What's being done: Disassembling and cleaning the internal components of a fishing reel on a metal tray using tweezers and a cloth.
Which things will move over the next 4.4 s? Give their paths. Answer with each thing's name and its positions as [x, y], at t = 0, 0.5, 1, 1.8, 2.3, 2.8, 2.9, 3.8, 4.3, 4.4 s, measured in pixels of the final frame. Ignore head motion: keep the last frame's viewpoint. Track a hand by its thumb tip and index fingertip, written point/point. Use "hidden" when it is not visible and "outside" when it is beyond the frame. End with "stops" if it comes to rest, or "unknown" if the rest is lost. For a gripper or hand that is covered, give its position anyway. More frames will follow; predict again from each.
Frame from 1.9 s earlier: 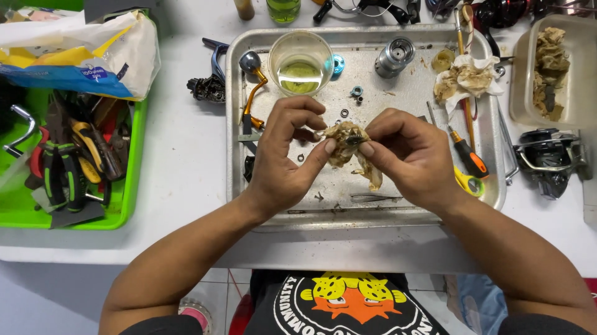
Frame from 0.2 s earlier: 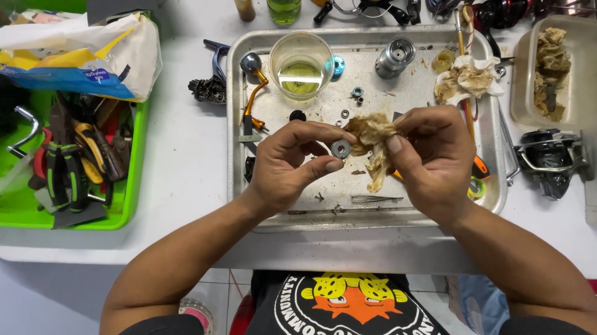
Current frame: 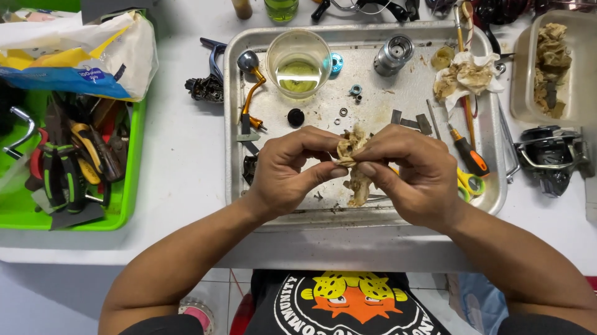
crumpled stained tissue: [355, 164] [362, 172] [360, 139] [357, 153] [367, 169] [364, 159] [357, 159] [353, 164] stops
small grey gear: [343, 153] [350, 163] [346, 163] [350, 167] [346, 156] hidden hidden hidden hidden hidden
left hand: [343, 168]/[342, 144] [351, 174]/[351, 155] [349, 172]/[349, 146] [354, 180]/[351, 160] [347, 171]/[348, 145] [343, 167]/[336, 129] [341, 165]/[341, 141] [341, 158]/[337, 144] [340, 158]/[336, 134] [342, 159]/[336, 134]
right hand: [362, 160]/[363, 155] [359, 157]/[367, 150] [359, 156]/[353, 167] [355, 165]/[362, 158] [368, 159]/[367, 151] [373, 145]/[365, 134] [365, 156]/[356, 143] [346, 156]/[357, 148] [360, 155]/[354, 140] [354, 157]/[345, 143]

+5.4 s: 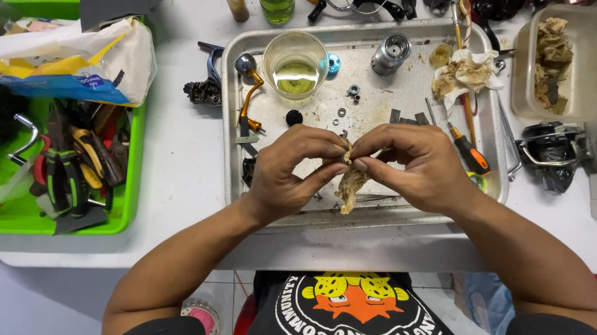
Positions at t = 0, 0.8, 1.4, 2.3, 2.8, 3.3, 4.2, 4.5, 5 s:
crumpled stained tissue: [350, 179] [359, 170] [418, 123] [410, 115] [395, 117] [392, 119] [388, 126] [385, 128] [366, 157]
small grey gear: [343, 159] [343, 147] [328, 132] [325, 144] [325, 144] [325, 144] [325, 144] [325, 144] hidden
metal drive gear with shaft: [300, 136] [300, 136] [300, 136] [300, 136] [300, 136] [300, 136] [302, 135] [301, 136] [331, 151]
left hand: [349, 169]/[343, 152] [342, 156]/[340, 132] [332, 140]/[326, 129] [323, 136]/[312, 127] [304, 138]/[297, 120] [299, 146]/[298, 126] [302, 138]/[296, 127] [301, 137]/[295, 128] [332, 166]/[332, 147]
right hand: [354, 165]/[351, 156] [362, 148]/[365, 142] [437, 102]/[439, 85] [429, 93]/[434, 77] [409, 104]/[410, 85] [404, 108]/[404, 88] [401, 113]/[400, 94] [397, 116]/[396, 96] [382, 155]/[377, 142]

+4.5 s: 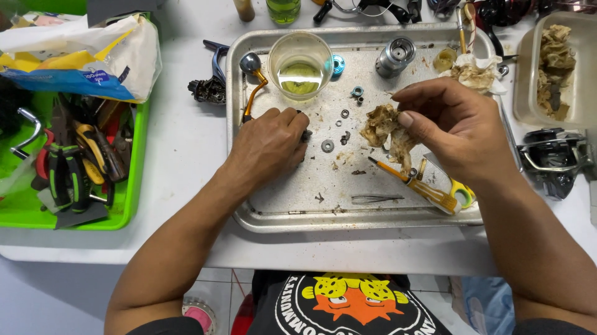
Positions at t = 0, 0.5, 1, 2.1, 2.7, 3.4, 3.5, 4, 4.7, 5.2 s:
crumpled stained tissue: [389, 131] [370, 159] [348, 149] [346, 155] [356, 162] [347, 146] [347, 149] [353, 159] [363, 137] [353, 145]
metal drive gear with shaft: [305, 137] [337, 152] [335, 153] [335, 152] [338, 151] [337, 157] [335, 155] [340, 150] stops
left hand: [304, 138]/[298, 129] [335, 167]/[336, 149] [344, 167]/[342, 151] [340, 166]/[338, 147] [347, 167]/[340, 145] [339, 164]/[342, 152] [338, 168]/[340, 153] [344, 165]/[338, 142] [348, 165]/[343, 139] [350, 166]/[342, 142]
right hand: [401, 119]/[401, 100] [385, 157]/[381, 144] [354, 158]/[351, 152] [351, 154]/[344, 155] [355, 156]/[357, 146] [357, 148]/[350, 152] [356, 150]/[347, 155] [346, 157]/[350, 156] [361, 145]/[353, 149] [357, 151]/[351, 157]

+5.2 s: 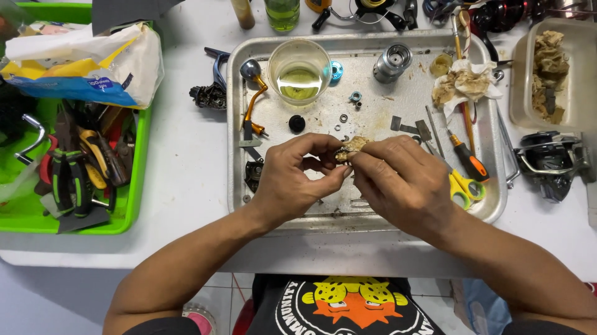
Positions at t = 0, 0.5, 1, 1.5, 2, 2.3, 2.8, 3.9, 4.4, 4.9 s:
crumpled stained tissue: [353, 148] [358, 184] [351, 140] [347, 148] [353, 182] [359, 182] [355, 141] [371, 186] [376, 158] [374, 153]
metal drive gear with shaft: [340, 156] [344, 151] [341, 153] [339, 149] [344, 152] [342, 149] [340, 149] [340, 154] [337, 151] [346, 170]
right hand: [356, 154]/[350, 159] [350, 161]/[355, 158] [360, 151]/[349, 154] [354, 151]/[351, 157] [348, 162]/[351, 158] [352, 160]/[353, 152] [354, 144]/[351, 152] [354, 170]/[354, 164] [389, 141]/[388, 128] [402, 149]/[399, 119]

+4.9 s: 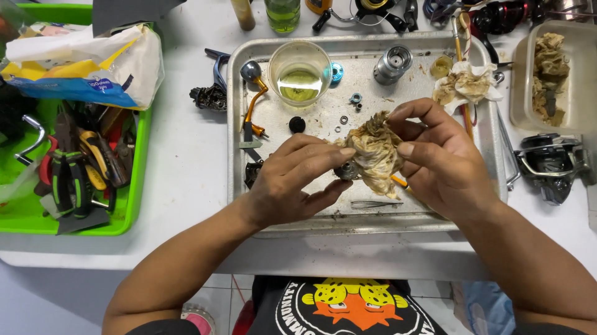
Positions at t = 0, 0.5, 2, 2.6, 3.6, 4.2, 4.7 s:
crumpled stained tissue: [374, 154] [354, 175] [358, 166] [351, 145] [346, 148] [356, 159] [352, 160]
metal drive gear with shaft: [346, 171] [346, 179] [339, 145] [341, 164] [340, 159] [354, 169] [350, 173]
left hand: [352, 180]/[347, 154] [348, 194]/[338, 136] [331, 160]/[329, 137] [332, 166]/[339, 152] [333, 154]/[337, 150] [345, 173]/[348, 163] [342, 171]/[345, 167]
right hand: [402, 150]/[399, 120] [363, 185]/[350, 166] [386, 174]/[386, 163] [353, 171]/[355, 158] [356, 161]/[352, 154] [357, 173]/[370, 176] [354, 176]/[361, 178]

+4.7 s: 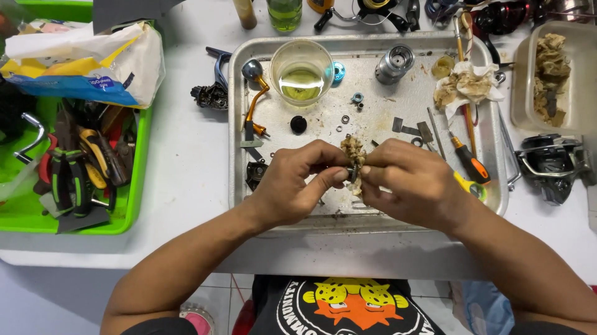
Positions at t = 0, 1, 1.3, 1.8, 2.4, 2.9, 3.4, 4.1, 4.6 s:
crumpled stained tissue: [354, 159] [356, 156] [351, 141] [340, 158] [348, 152] [348, 146] [347, 154] [344, 167] [362, 143]
metal drive gear with shaft: [353, 173] [336, 142] [344, 156] hidden hidden hidden [329, 132] [345, 167] [346, 163]
left hand: [344, 171]/[347, 166] [328, 147]/[331, 136] [334, 156]/[339, 147] [341, 167]/[338, 161] [347, 170]/[350, 171] [340, 160]/[340, 154] [321, 137]/[324, 126] [338, 158]/[343, 136] [346, 170]/[344, 146]
right hand: [357, 176]/[364, 178] [373, 153]/[375, 142] [362, 158]/[366, 148] [353, 167]/[346, 165] [363, 149]/[367, 149] [353, 160]/[357, 153] [363, 153]/[370, 147] [359, 169]/[366, 155] [356, 166]/[360, 175]

